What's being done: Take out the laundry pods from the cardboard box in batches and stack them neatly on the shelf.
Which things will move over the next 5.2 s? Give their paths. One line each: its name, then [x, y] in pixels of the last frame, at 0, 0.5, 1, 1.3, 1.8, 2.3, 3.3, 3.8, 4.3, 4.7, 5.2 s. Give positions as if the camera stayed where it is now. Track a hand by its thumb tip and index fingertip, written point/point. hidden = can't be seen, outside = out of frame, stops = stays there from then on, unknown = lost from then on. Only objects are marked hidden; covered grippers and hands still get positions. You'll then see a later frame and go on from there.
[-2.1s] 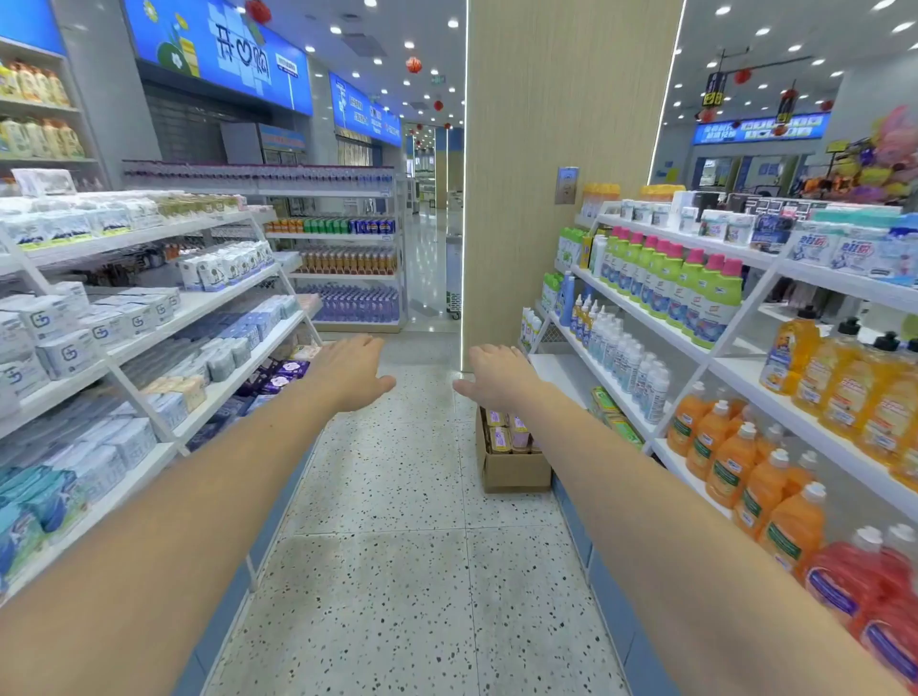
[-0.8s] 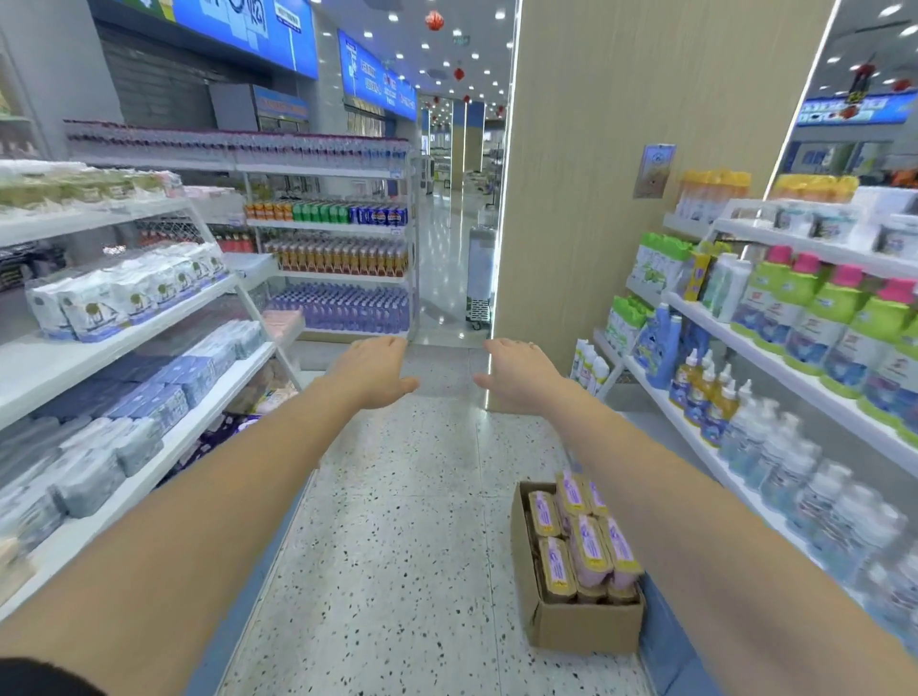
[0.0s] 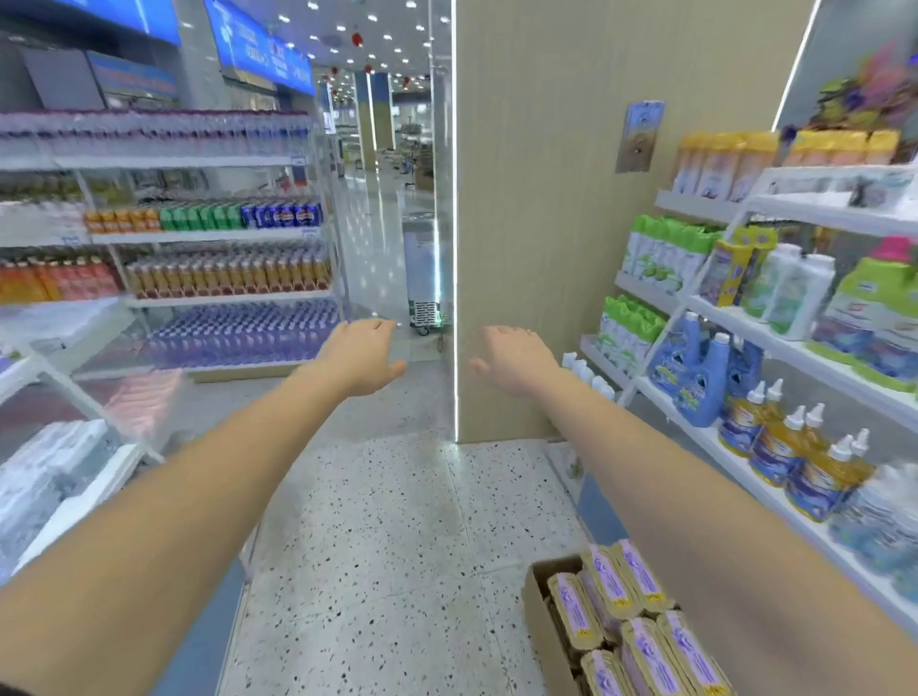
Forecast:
purple laundry pod tub with gold lid: [610, 583] [610, 583] [610, 583] [610, 583] [610, 583] [610, 583] [606, 577] [603, 572] [638, 522] [680, 510] [689, 520]
purple laundry pod tub with gold lid: [654, 660] [654, 660] [654, 660] [654, 660] [654, 660] [654, 660] [658, 671] [656, 665] [706, 604] [744, 587] [746, 592]
left hand: [409, 358]/[395, 317] [521, 295]/[518, 272] [647, 308]/[652, 291] [704, 326]/[721, 310] [717, 380]/[724, 376] [650, 489]/[656, 480] [598, 554]/[593, 559] [595, 543]/[587, 553] [625, 494]/[621, 503] [668, 482]/[664, 487] [679, 488]/[675, 495]
right hand: [474, 358]/[488, 334] [578, 306]/[594, 297] [708, 334]/[735, 333] [775, 367]/[815, 372] [786, 451]/[824, 466] [705, 579]/[732, 600] outside outside [748, 631]/[744, 658] [791, 612]/[789, 634] [799, 614]/[800, 637]

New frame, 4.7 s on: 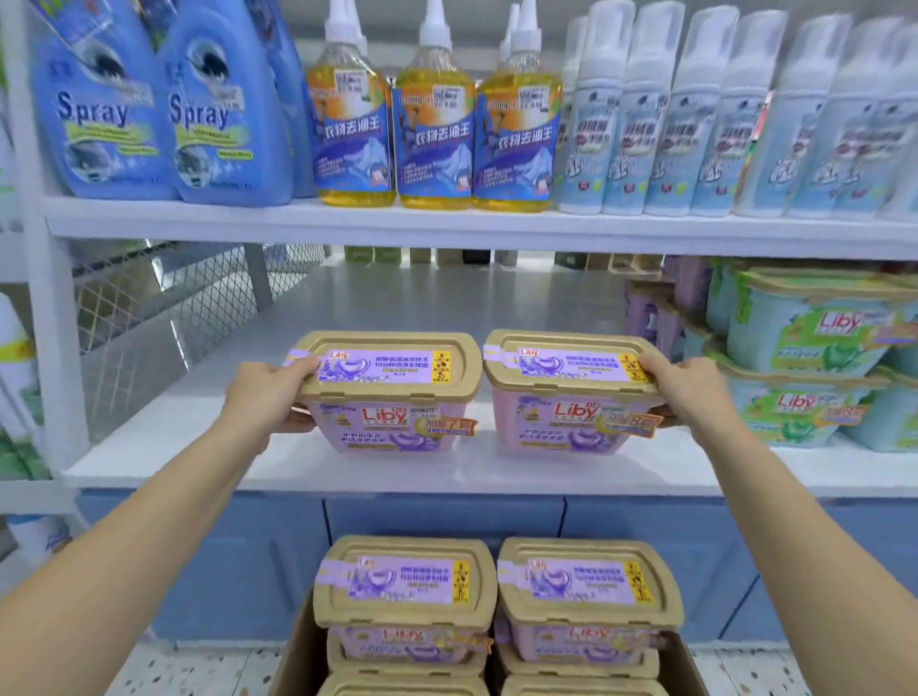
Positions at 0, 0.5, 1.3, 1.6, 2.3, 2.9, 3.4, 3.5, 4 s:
purple laundry pod tub with gold lid: [384, 387] [397, 400] [395, 409] stops
purple laundry pod tub with gold lid: [574, 387] [555, 404] [556, 420] stops
purple laundry pod tub with gold lid: [406, 596] [406, 596] [407, 595] [406, 595] [397, 594] [358, 391] [385, 299] [387, 304] [393, 317]
purple laundry pod tub with gold lid: [588, 596] [588, 596] [587, 597] [586, 595] [596, 590] [622, 379] [584, 311] [578, 314] [573, 326]
left hand: [320, 360]/[316, 383] [338, 364]/[337, 391] [336, 571]/[331, 593] [348, 574]/[352, 599] [326, 570]/[331, 613] [261, 362]/[269, 396] [312, 274]/[312, 307] [315, 275]/[316, 311] [330, 281]/[328, 322]
right hand: [632, 354]/[642, 389] [610, 362]/[618, 395] [659, 563]/[661, 586] [643, 569]/[652, 622] [661, 553]/[674, 610] [693, 335]/[707, 373] [666, 268]/[669, 304] [655, 272]/[662, 308] [634, 281]/[645, 319]

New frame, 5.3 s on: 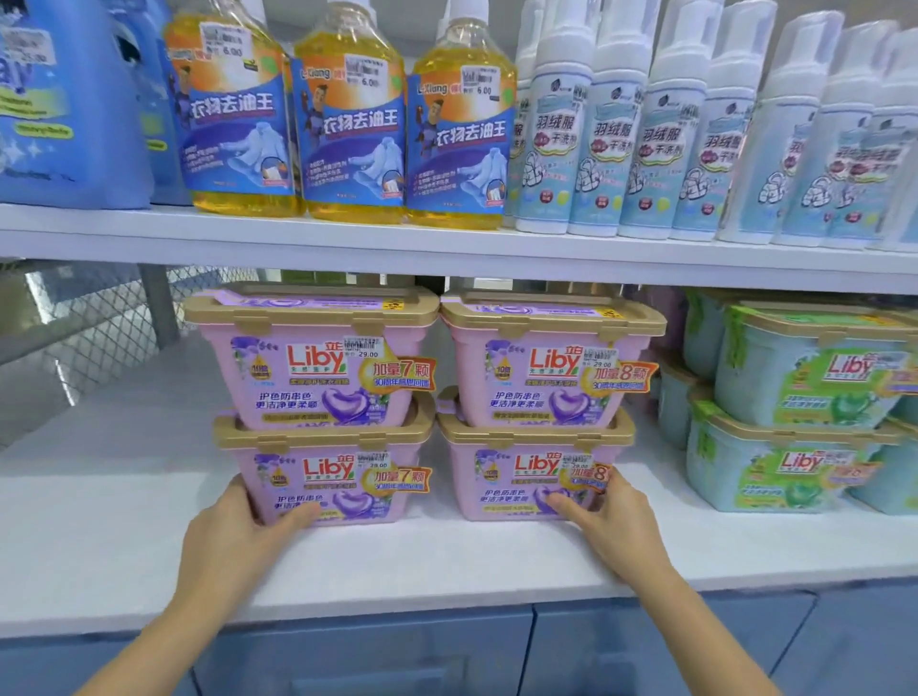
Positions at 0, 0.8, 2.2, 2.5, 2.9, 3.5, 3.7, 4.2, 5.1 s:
purple laundry pod tub with gold lid: [327, 468] [433, 393] stops
purple laundry pod tub with gold lid: [534, 466] [579, 395] stops
purple laundry pod tub with gold lid: [313, 356] [426, 309] [442, 314] stops
purple laundry pod tub with gold lid: [551, 360] [595, 316] stops
purple laundry pod tub with gold lid: outside outside outside outside outside outside outside [242, 524] [290, 484]
purple laundry pod tub with gold lid: outside outside outside outside outside outside outside [555, 514] [520, 483]
left hand: [320, 497]/[281, 487] [416, 415]/[385, 407] outside outside outside outside outside [127, 495]/[141, 531] [189, 441]/[211, 489]
right hand: [547, 490]/[573, 484] [588, 419]/[615, 421] outside outside outside outside outside [632, 458]/[649, 501] [606, 421]/[601, 479]

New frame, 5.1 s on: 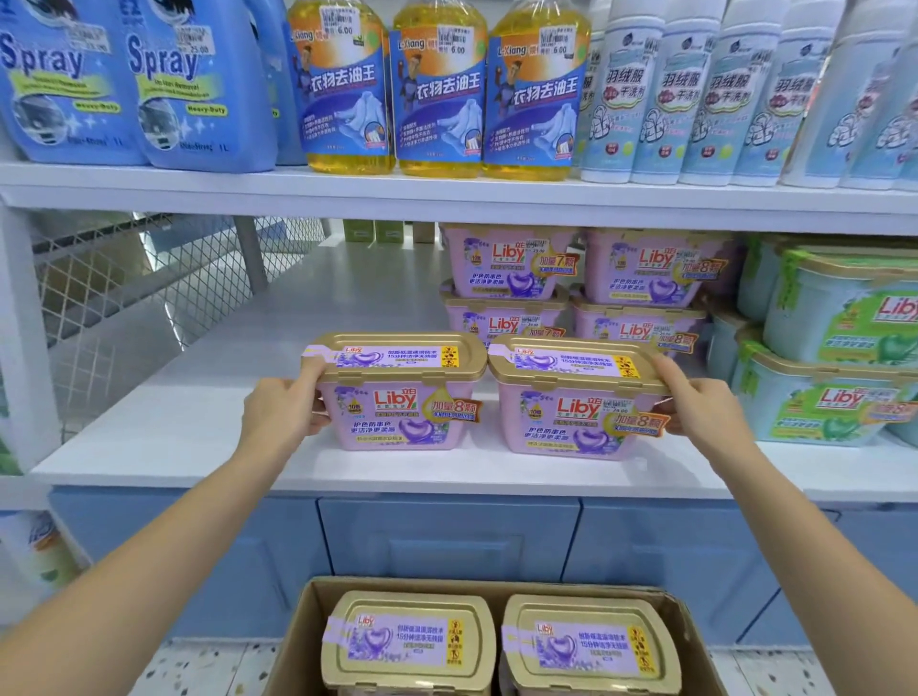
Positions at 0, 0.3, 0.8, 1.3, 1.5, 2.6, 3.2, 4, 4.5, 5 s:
purple laundry pod tub with gold lid: [396, 389] [394, 407] [394, 407] [394, 407] [394, 407] [394, 407] [394, 407] [394, 407] [394, 407] [386, 402]
purple laundry pod tub with gold lid: [409, 641] [409, 641] [408, 647] [410, 643] [407, 645] [356, 341] [391, 296] [393, 306] stops
purple laundry pod tub with gold lid: [590, 646] [590, 646] [589, 644] [587, 645] [589, 643] [646, 305] [593, 305] [600, 310] stops
left hand: [320, 354]/[334, 392] [308, 488]/[307, 468] [353, 651]/[330, 633] [352, 640]/[365, 663] [342, 638]/[359, 672] [230, 306]/[261, 357] [299, 241]/[312, 295] [311, 246]/[310, 278] [363, 384]/[300, 354] [380, 427]/[331, 413]
right hand: [654, 351]/[646, 401] [712, 482]/[685, 490] [663, 652]/[667, 657] [651, 649]/[644, 691] [658, 647]/outside [794, 249]/[778, 314] [703, 232]/[718, 281] [680, 253]/[681, 306] [641, 401]/[664, 374] [584, 438]/[606, 423]

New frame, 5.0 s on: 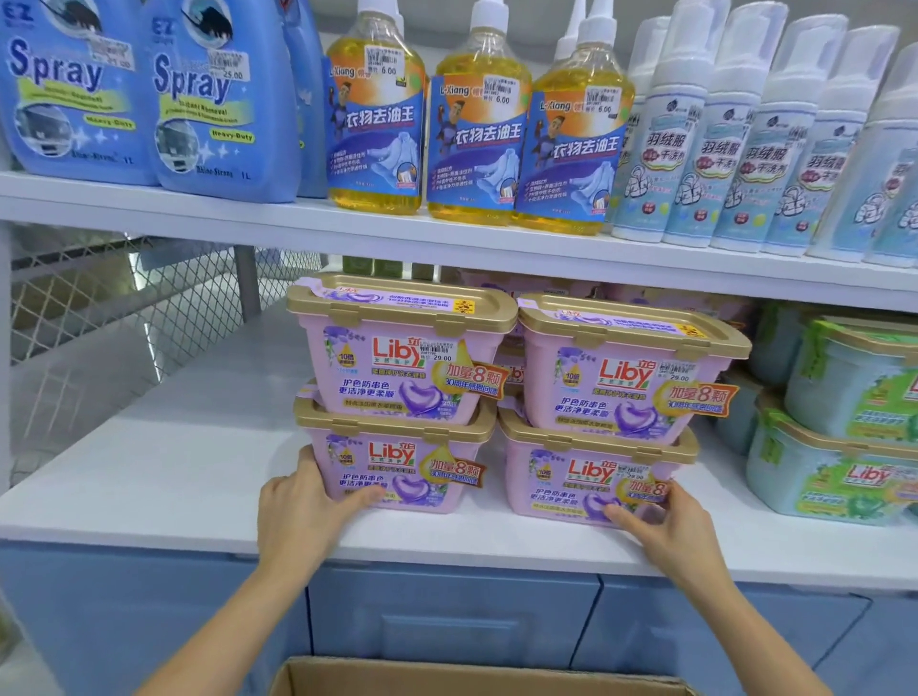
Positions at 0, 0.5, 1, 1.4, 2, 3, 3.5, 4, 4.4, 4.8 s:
purple laundry pod tub with gold lid: [393, 458] [275, 421] [210, 378] [222, 362] [240, 353] stops
purple laundry pod tub with gold lid: [594, 474] [467, 434] [378, 391] [379, 374] [393, 366] [373, 354] stops
purple laundry pod tub with gold lid: [400, 350] [276, 319] [199, 290] [212, 281] [232, 272] [227, 281] stops
purple laundry pod tub with gold lid: [627, 369] [489, 335] [384, 305] [380, 296] [390, 289] [378, 296] stops
left hand: [383, 484]/[328, 464] [268, 448]/[221, 427] [208, 407]/[182, 393] [219, 389]/[199, 376] [232, 376]/[209, 365] outside/[231, 690] outside outside outside outside
right hand: [605, 506]/[627, 490] [473, 462]/[501, 452] [387, 415]/[423, 414] [386, 394]/[414, 391] [394, 389]/[425, 388] outside/[667, 677] outside outside outside outside

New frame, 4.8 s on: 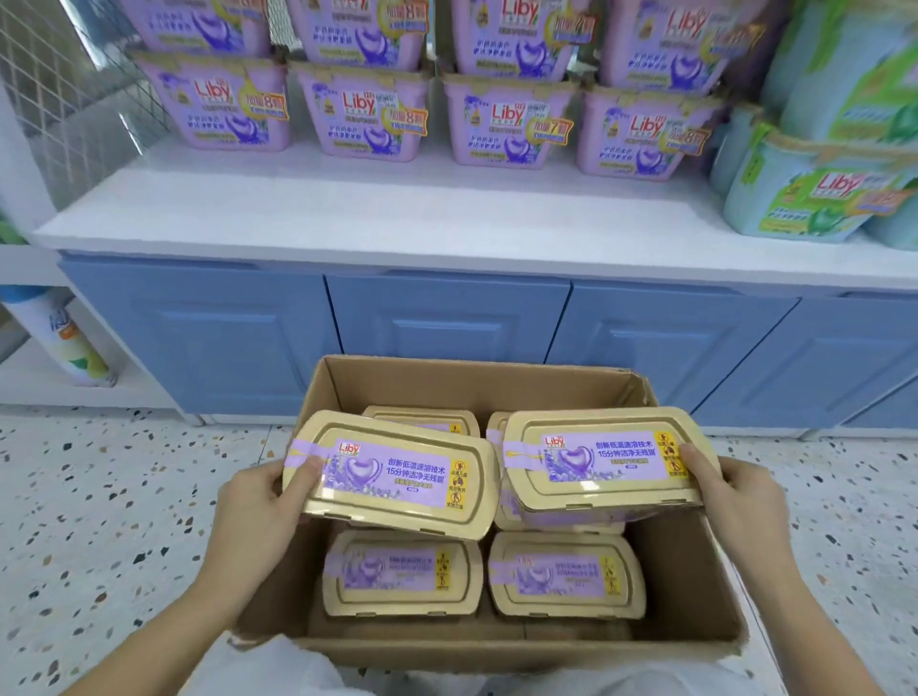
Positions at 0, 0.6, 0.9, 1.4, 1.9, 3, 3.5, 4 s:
purple laundry pod tub with gold lid: [392, 474] [350, 171] [372, 168] [389, 172] [388, 185] stops
purple laundry pod tub with gold lid: [608, 462] [603, 174] [583, 183] [573, 180] [572, 195] stops
purple laundry pod tub with gold lid: [415, 482] [415, 482] [415, 482] [415, 482] [415, 482] [411, 499] [408, 489] [397, 384]
purple laundry pod tub with gold lid: [554, 486] [554, 486] [554, 486] [554, 486] [554, 486] [554, 503] [553, 489] [595, 401]
left hand: [315, 455]/[310, 502] [249, 134]/[272, 187] [294, 120]/[299, 156] [324, 110]/[328, 155] [297, 202]/[304, 207] [373, 496]/[364, 526] [361, 478]/[358, 501] [327, 371]/[332, 400]
right hand: [683, 441]/[688, 496] [704, 108]/[701, 177] [671, 120]/[671, 176] [656, 115]/[646, 181] [666, 227]/[672, 232] [593, 505]/[609, 521] [607, 478]/[615, 501] [670, 373]/[689, 418]

